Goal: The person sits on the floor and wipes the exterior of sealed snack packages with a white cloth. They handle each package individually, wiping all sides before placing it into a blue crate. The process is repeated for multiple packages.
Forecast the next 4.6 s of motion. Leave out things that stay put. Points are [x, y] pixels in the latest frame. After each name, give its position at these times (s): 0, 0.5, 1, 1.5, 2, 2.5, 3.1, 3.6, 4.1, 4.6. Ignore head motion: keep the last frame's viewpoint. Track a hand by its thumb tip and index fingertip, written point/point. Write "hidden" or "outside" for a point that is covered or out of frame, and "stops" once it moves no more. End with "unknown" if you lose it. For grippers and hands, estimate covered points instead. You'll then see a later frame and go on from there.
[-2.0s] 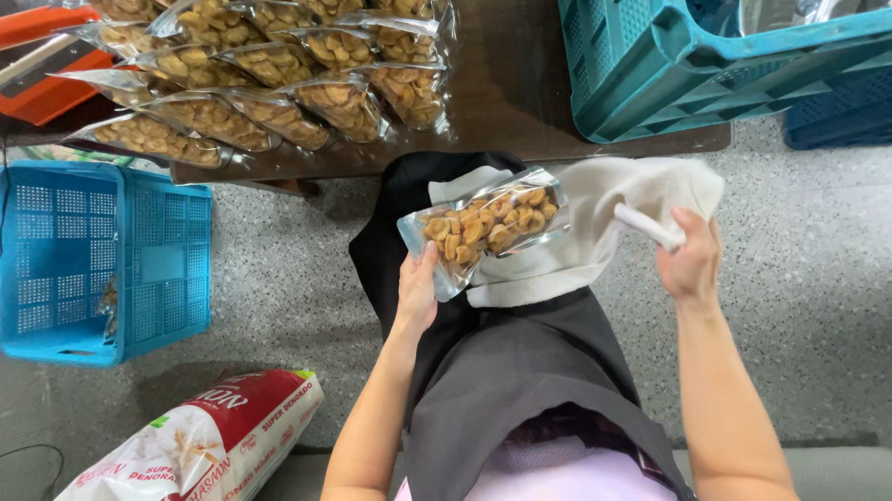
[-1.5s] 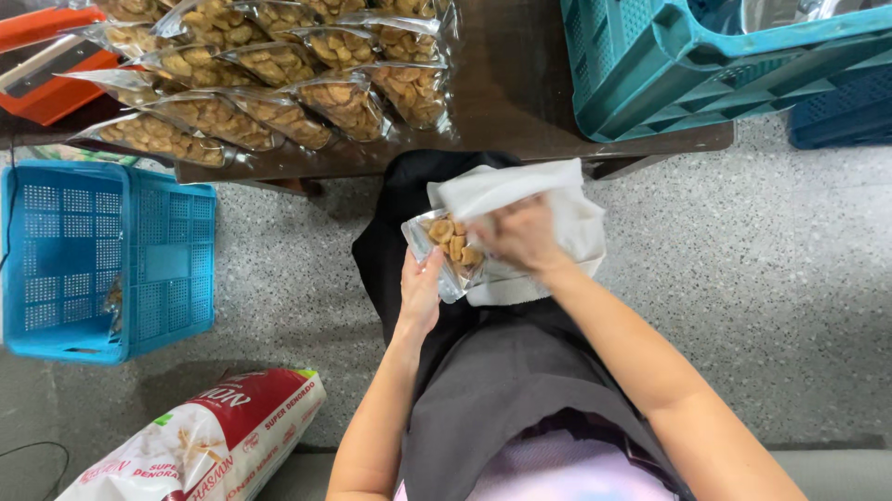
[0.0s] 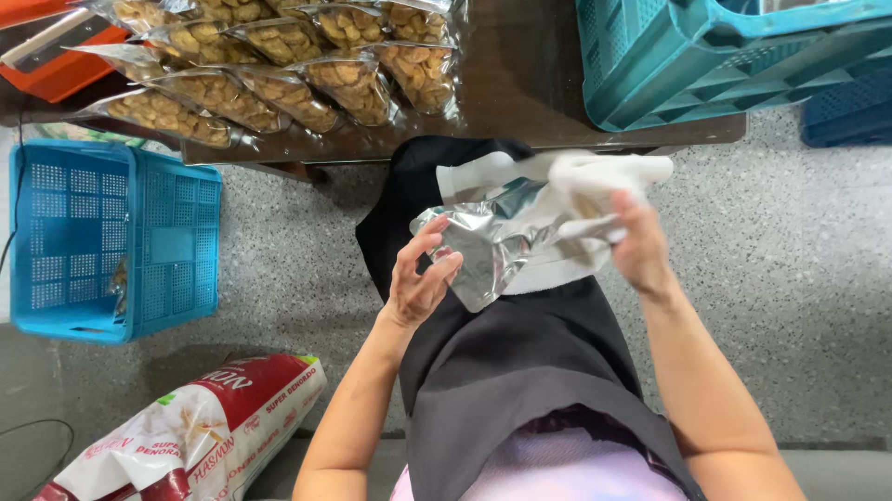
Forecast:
white cloth: [571, 212] [519, 224] [561, 227] [557, 225] [552, 201] [584, 213] [549, 231] [596, 223] [547, 230] [570, 238]
clear and silver snack pouch: [488, 244] [463, 255] [482, 245] [487, 244] [490, 249] [503, 259] [500, 248] [501, 246] [504, 254] [500, 253]
left hand: [457, 255]/[460, 258] [466, 256]/[462, 259] [450, 259]/[445, 263] [448, 267]/[446, 271] [454, 271]/[454, 276] [533, 214]/[552, 204] [510, 180]/[510, 178] [517, 183]/[514, 182] [519, 193]/[518, 191] [517, 193]/[513, 190]
right hand: [619, 203]/[588, 182] [483, 287]/[469, 250] [607, 244]/[573, 233] [582, 227]/[573, 209] [540, 204]/[531, 198] [614, 220]/[600, 209] [529, 195]/[528, 193] [616, 215]/[611, 204] [532, 199]/[539, 207] [582, 270]/[587, 279]

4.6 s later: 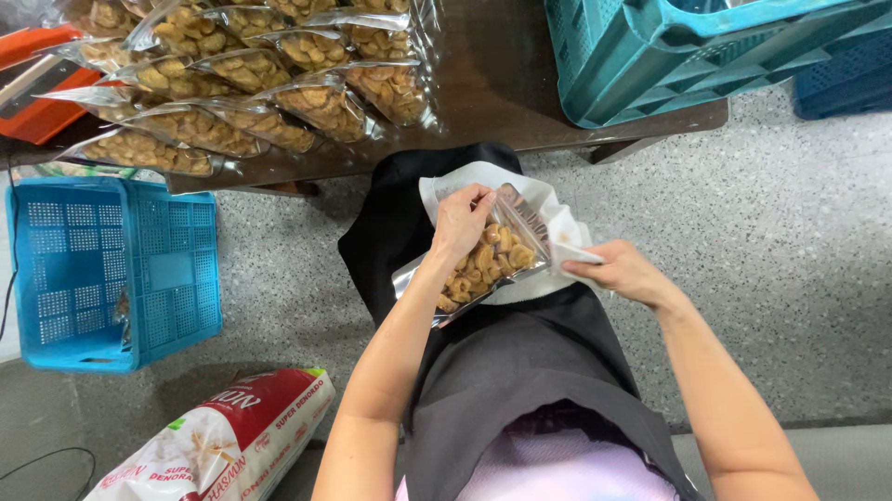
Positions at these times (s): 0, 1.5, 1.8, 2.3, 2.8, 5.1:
white cloth: [555, 237] [558, 226] [546, 205] [536, 233] [540, 236] [530, 231]
left hand: [496, 196]/[492, 193] [522, 204]/[507, 194] [518, 207]/[508, 184] [499, 201]/[501, 187] [501, 196]/[501, 194] unknown
right hand: [568, 269]/[575, 277] [552, 219]/[550, 209] [535, 234]/[539, 208] [513, 212]/[525, 198] [525, 228]/[523, 223] outside

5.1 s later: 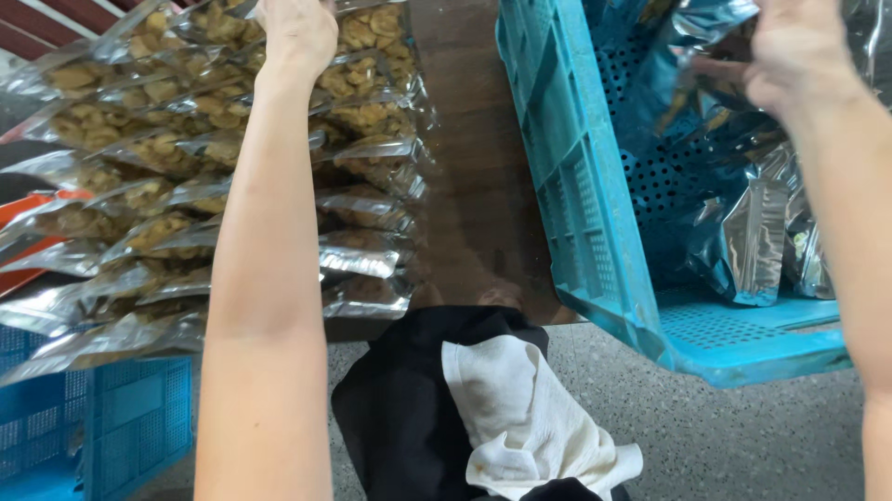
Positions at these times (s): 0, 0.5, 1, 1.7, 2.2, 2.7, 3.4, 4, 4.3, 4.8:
white cloth: [532, 417] [532, 417] [513, 412] [629, 408] [527, 386] [575, 420] [589, 374] [503, 391] [559, 393] [518, 445]
clear and silver snack pouch: [690, 72] outside [382, 466] [495, 421] [445, 429] [478, 425] [482, 436] [437, 496] [451, 480] outside
right hand: outside outside outside [743, 468]/[701, 440] [479, 439]/[471, 417] [593, 466]/[552, 435] [705, 391]/[662, 369] [458, 448]/[446, 428] [596, 401]/[561, 391] outside

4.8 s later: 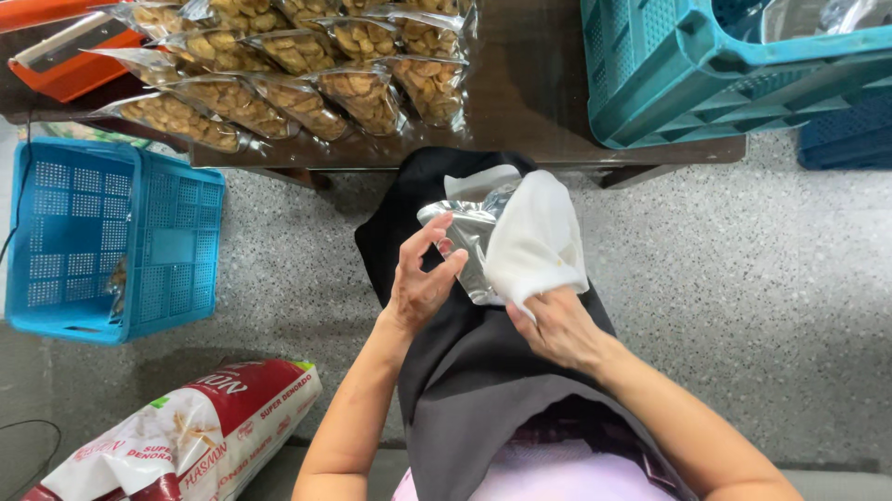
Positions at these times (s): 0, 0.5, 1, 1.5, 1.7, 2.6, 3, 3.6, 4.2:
white cloth: [534, 237] [540, 226] [540, 204] [592, 212] [587, 217] [559, 236] [552, 229] [595, 233] [574, 239]
clear and silver snack pouch: [471, 244] [474, 239] [469, 259] [487, 284] [511, 258] [498, 253] stops
left hand: [464, 255]/[466, 254] [456, 253]/[464, 255] [446, 270]/[455, 277] [499, 263]/[508, 255] [556, 218]/[566, 211] [516, 194]/[514, 190] [504, 194]/[502, 193] [541, 192]/[517, 193] [544, 197]/[521, 192]
right hand: [505, 297]/[496, 269] [528, 274]/[524, 263] [500, 236]/[505, 219] [673, 194]/[645, 187] [584, 252]/[579, 250] [552, 233]/[568, 243] [552, 237]/[563, 249] [648, 195]/[636, 196] [567, 229]/[576, 206]

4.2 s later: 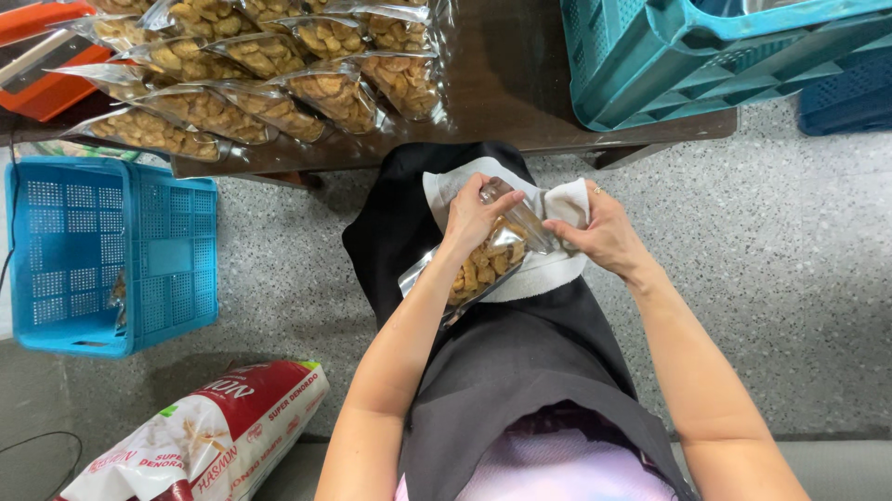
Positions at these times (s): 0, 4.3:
white cloth: [553, 237] [544, 73]
left hand: [522, 196]/[501, 191] outside
right hand: [546, 227]/[554, 203] outside

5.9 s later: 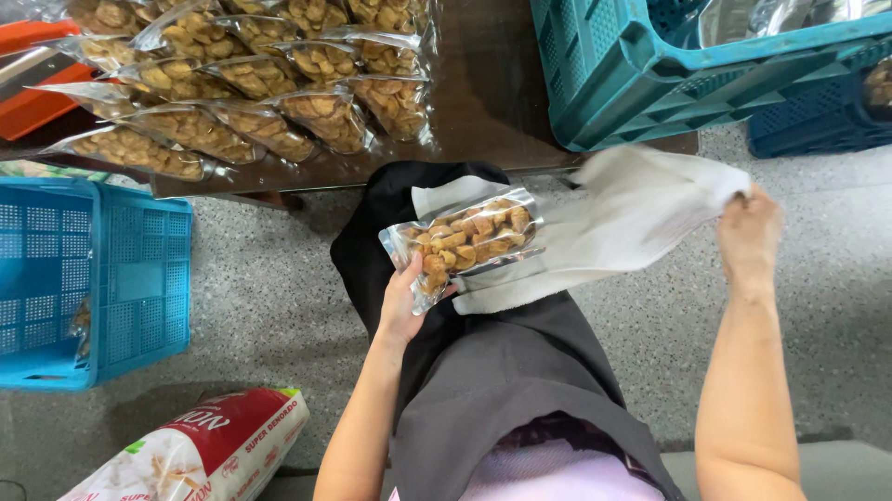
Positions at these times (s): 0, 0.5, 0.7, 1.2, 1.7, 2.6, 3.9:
white cloth: [613, 223] [551, 234] [490, 232] [512, 273] [534, 269] [579, 249] [496, 231]
clear and silver snack pouch: [467, 239] [462, 236] [443, 281] [478, 238] [477, 237] [481, 234] [452, 291]
left hand: [415, 255]/[429, 243] [431, 249]/[437, 236] [427, 262]/[426, 245] [426, 254]/[431, 241] [425, 256]/[430, 243] [431, 254]/[433, 238] [421, 276]/[429, 275]
right hand: [733, 188]/[714, 183] [526, 295]/[507, 277] [430, 262]/[415, 240] [599, 187]/[553, 195] [584, 220]/[577, 216] [639, 256]/[597, 243] [463, 280]/[428, 258]

